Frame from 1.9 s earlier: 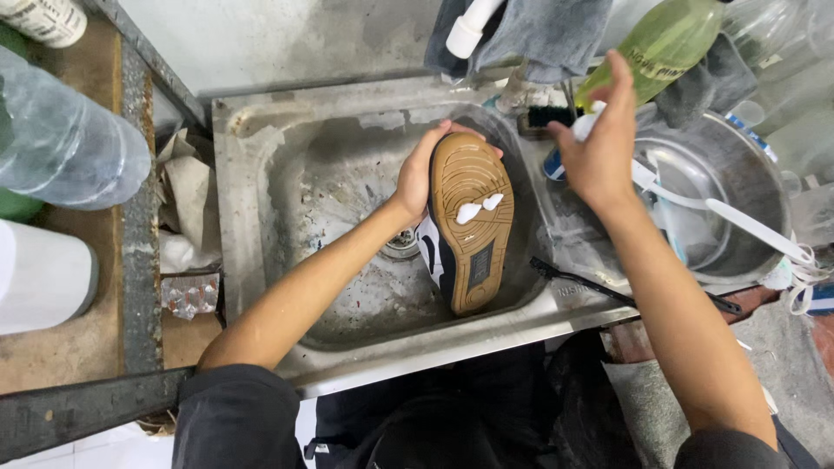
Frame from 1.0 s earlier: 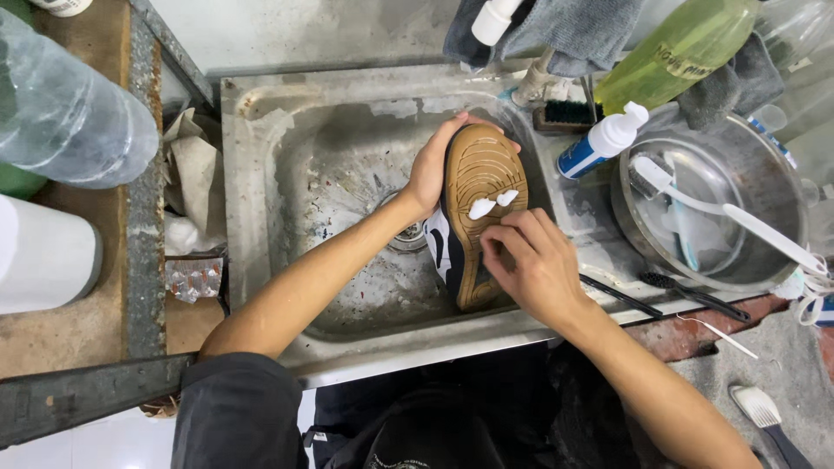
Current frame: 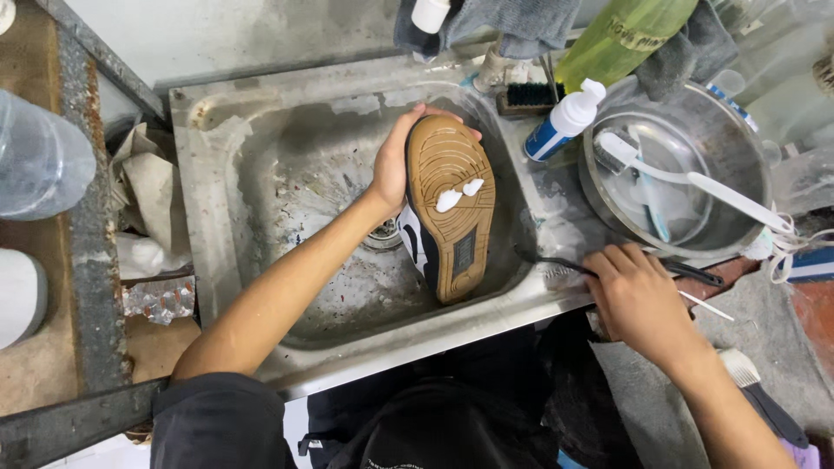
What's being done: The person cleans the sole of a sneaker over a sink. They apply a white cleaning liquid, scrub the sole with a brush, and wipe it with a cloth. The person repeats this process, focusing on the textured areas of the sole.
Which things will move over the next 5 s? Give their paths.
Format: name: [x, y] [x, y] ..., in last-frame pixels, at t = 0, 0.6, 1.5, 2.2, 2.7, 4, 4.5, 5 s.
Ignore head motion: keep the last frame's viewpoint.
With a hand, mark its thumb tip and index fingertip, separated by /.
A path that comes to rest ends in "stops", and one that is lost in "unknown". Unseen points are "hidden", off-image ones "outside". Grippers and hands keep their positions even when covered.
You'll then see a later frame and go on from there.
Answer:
black and white sneaker with gum sole: [450, 208] [440, 209] [431, 201] [431, 201] [437, 202] stops
thin black scrub brush: [573, 266] [675, 185] [511, 166] [503, 143] [506, 116] [453, 71] [459, 99] [462, 167]
left hand: [421, 111]/[459, 131] [418, 105]/[451, 132] [424, 79]/[457, 118] [401, 67]/[456, 108] [410, 70]/[435, 99] [415, 79]/[448, 100] [411, 89]/[436, 79] [408, 78]/[438, 78]
right hand: [588, 287]/[591, 276] [714, 216]/[701, 198] [487, 192]/[536, 162] [492, 191]/[523, 147] [493, 156]/[527, 107] [423, 131]/[485, 80] [446, 148]/[498, 114] [467, 218]/[487, 181]

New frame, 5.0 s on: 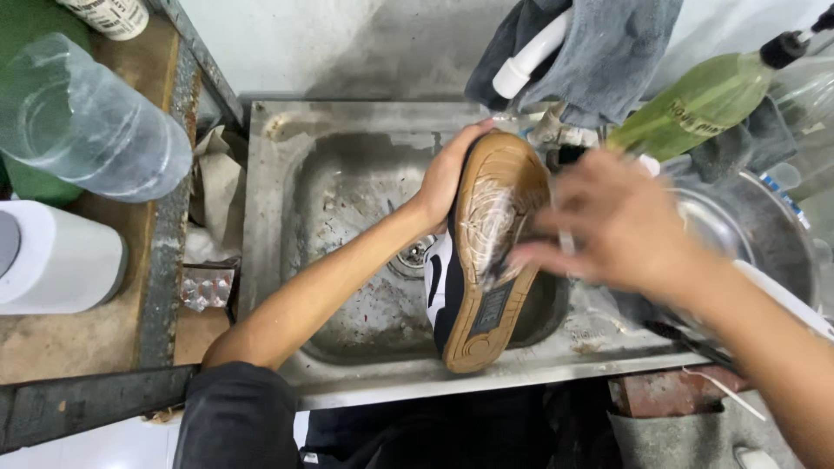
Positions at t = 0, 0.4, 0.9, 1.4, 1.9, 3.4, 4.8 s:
thin black scrub brush: [541, 234] [578, 219] [585, 263] [573, 274] [569, 273] [602, 229] [559, 224]
left hand: [480, 130]/[505, 133] [490, 131]/[505, 145] [504, 130]/[514, 139] [498, 134]/[514, 147] [497, 129]/[510, 148] [512, 130]/[520, 151] [500, 150]/[514, 160]
right hand: [519, 271]/[542, 239] [539, 236]/[585, 210] [559, 269]/[594, 270] [540, 283]/[578, 280] [537, 299]/[571, 277] [564, 237]/[604, 237] [518, 269]/[544, 237]

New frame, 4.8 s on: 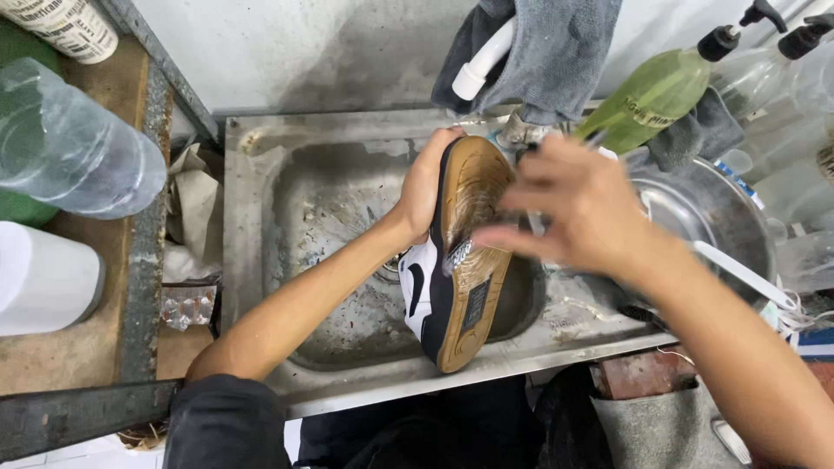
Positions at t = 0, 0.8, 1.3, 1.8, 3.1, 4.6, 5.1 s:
thin black scrub brush: [515, 211] [502, 212] [508, 245] [550, 223] [524, 231] [520, 248] [563, 238]
left hand: [458, 148]/[472, 156] [449, 133]/[459, 158] [452, 129]/[456, 153] [463, 134]/[473, 154] [462, 131]/[471, 147] [462, 134]/[474, 152] [469, 137]/[479, 159]
right hand: [479, 256]/[503, 225] [472, 251]/[509, 226] [469, 288]/[511, 263] [511, 224]/[541, 226] [496, 234]/[518, 240] [490, 250]/[506, 262] [532, 239]/[548, 252]

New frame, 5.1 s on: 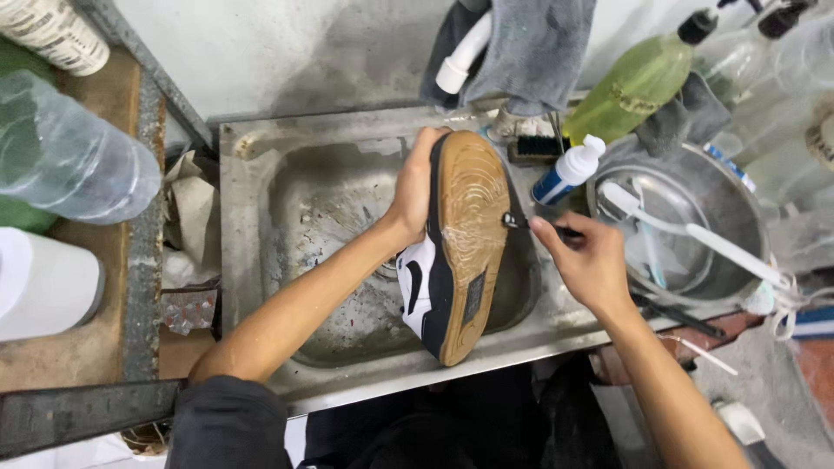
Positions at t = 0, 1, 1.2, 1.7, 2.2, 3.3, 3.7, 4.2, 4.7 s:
thin black scrub brush: [554, 228] [547, 191] [525, 214] [523, 222] [549, 224] [519, 265] [547, 253] [599, 287] [586, 301]
gray cleaning cloth: [524, 50] [524, 50] [524, 50] [524, 50] [524, 50] [524, 50] [524, 50] [524, 50] [546, 51]
right hand: [524, 230]/[540, 242] [535, 194]/[566, 206] [491, 220]/[523, 223] [493, 228]/[526, 231] [522, 231]/[555, 234] [482, 277]/[512, 276] [511, 268]/[540, 266] [603, 317]/[610, 296] [585, 6]/outside

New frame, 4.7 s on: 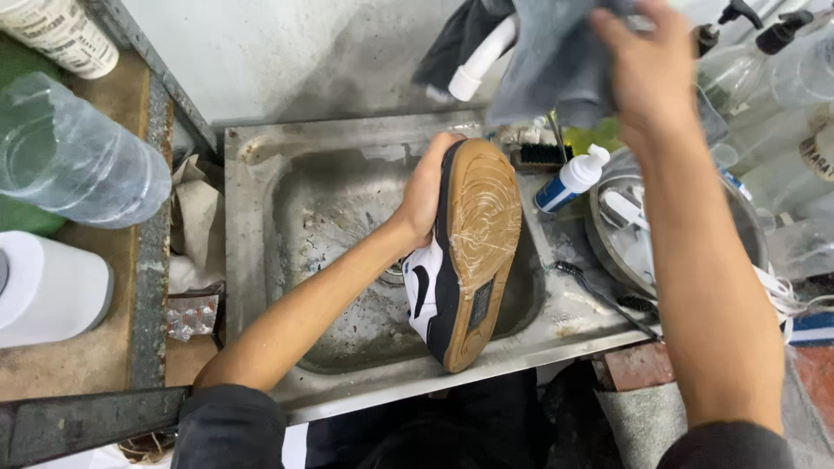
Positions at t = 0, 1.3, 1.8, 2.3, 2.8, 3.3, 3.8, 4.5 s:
black and white sneaker with gum sole: [468, 253] [461, 255] [449, 276] [468, 257] [465, 253] [474, 266] [472, 253] [476, 258]
gray cleaning cloth: [560, 63] [515, 200] [491, 188] [527, 257] [509, 239] [473, 124] [507, 112] [544, 100]
left hand: [460, 141]/[483, 171] [459, 136]/[473, 159] [469, 151]/[486, 168] [481, 136]/[484, 172] [468, 136]/[477, 167] [467, 155]/[486, 142] [464, 141]/[490, 175] [473, 144]/[482, 175]
right hand: [598, 19]/[634, 6] [524, 102]/[544, 105] [451, 242]/[469, 220] [523, 243]/[533, 232] [492, 283]/[492, 250] [474, 62]/[465, 54] unknown

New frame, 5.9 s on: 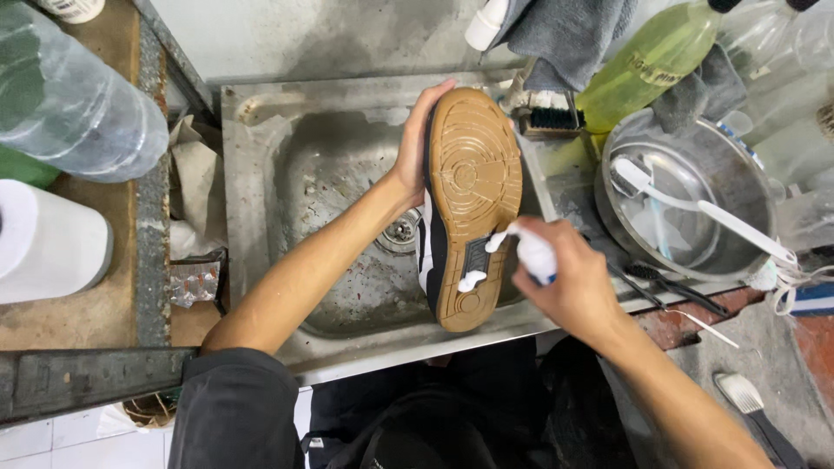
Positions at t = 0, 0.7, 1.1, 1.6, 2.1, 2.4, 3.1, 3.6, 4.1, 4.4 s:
blue and white foam pump bottle: [536, 253] [588, 137] stops
thin black scrub brush: [628, 281] [628, 281] [628, 281] [596, 250] [538, 209] [520, 227] [526, 221] [527, 238] [511, 244] [498, 250]
left hand: [453, 87]/[492, 120] [456, 85]/[511, 130] [455, 81]/[512, 129] [447, 78]/[506, 129] [446, 86]/[499, 124] [442, 87]/[497, 125] [450, 87]/[499, 121] [454, 90]/[474, 116] [453, 89]/[492, 113] [450, 89]/[498, 122]
right hand: [524, 273]/[529, 226] [575, 135]/[624, 85] [608, 165]/[649, 135] [621, 276]/[618, 273] [512, 242]/[546, 226] [500, 261]/[530, 243] [505, 243]/[535, 228] [495, 255]/[520, 242] [484, 271]/[514, 254] [472, 284]/[504, 258]

